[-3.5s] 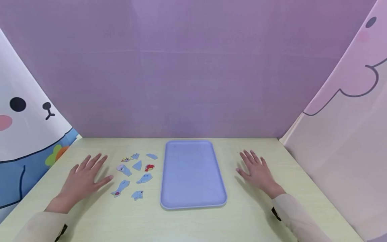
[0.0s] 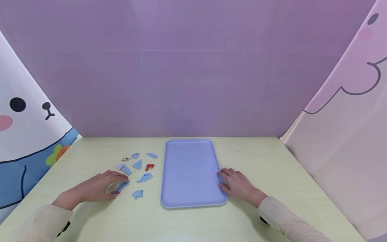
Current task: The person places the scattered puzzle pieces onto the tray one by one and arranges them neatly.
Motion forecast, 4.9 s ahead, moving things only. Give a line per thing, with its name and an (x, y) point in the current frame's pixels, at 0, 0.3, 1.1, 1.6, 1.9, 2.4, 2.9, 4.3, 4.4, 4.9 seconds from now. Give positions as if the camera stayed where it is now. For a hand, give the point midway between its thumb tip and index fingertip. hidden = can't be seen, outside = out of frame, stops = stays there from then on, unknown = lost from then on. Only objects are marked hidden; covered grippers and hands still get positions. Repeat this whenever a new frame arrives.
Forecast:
long blue puzzle piece with red spot: (122, 187) (122, 187) (122, 188) (122, 188) (122, 187) (127, 183) (136, 177) (160, 160) (162, 160) (168, 155)
left hand: (121, 189) (120, 190) (121, 190) (122, 190) (123, 190) (128, 185) (137, 180) (161, 162) (162, 161) (169, 156)

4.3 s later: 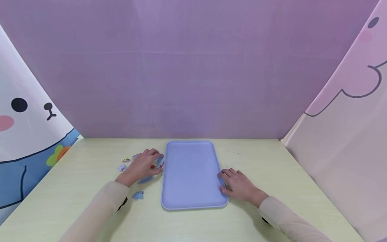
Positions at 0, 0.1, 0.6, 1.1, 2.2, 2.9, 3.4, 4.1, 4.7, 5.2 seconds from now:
long blue puzzle piece with red spot: (160, 161) (162, 161) (168, 156) (173, 154) (175, 151) stops
left hand: (161, 163) (163, 162) (170, 158) (174, 154) (175, 151) (176, 149) (177, 150) (176, 153) (168, 154) (158, 154)

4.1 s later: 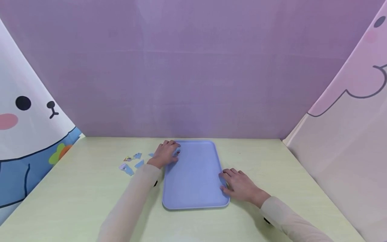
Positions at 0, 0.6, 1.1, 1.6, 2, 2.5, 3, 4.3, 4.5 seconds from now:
left hand: (177, 153) (169, 153) (159, 154) (155, 155) (154, 156) (154, 157) (154, 157) stops

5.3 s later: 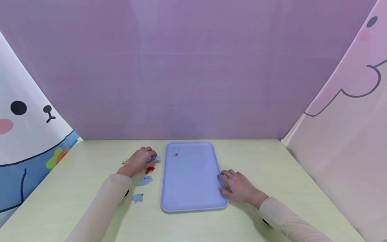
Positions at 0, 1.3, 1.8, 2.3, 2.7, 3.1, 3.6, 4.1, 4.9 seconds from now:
small plain blue puzzle piece: (156, 159) (178, 157) (186, 155) (191, 151) stops
left hand: (154, 160) (176, 157) (184, 155) (188, 152) (191, 150) stops

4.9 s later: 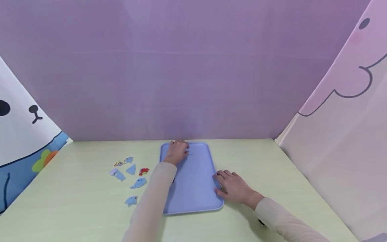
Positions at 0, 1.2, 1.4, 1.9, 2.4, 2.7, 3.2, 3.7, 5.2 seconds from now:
left hand: (187, 150) (178, 154) (175, 156) (168, 160) (156, 163) (149, 167) (143, 171) stops

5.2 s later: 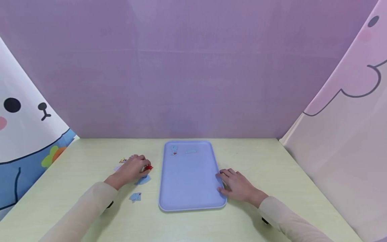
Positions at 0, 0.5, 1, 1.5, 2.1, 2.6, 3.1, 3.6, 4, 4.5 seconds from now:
red puzzle piece: (148, 167) (151, 163) (159, 161) (169, 161) (174, 161) stops
left hand: (148, 171) (151, 165) (159, 162) (169, 162) (173, 163) (173, 163) (172, 162) (166, 162) (159, 164) (150, 172)

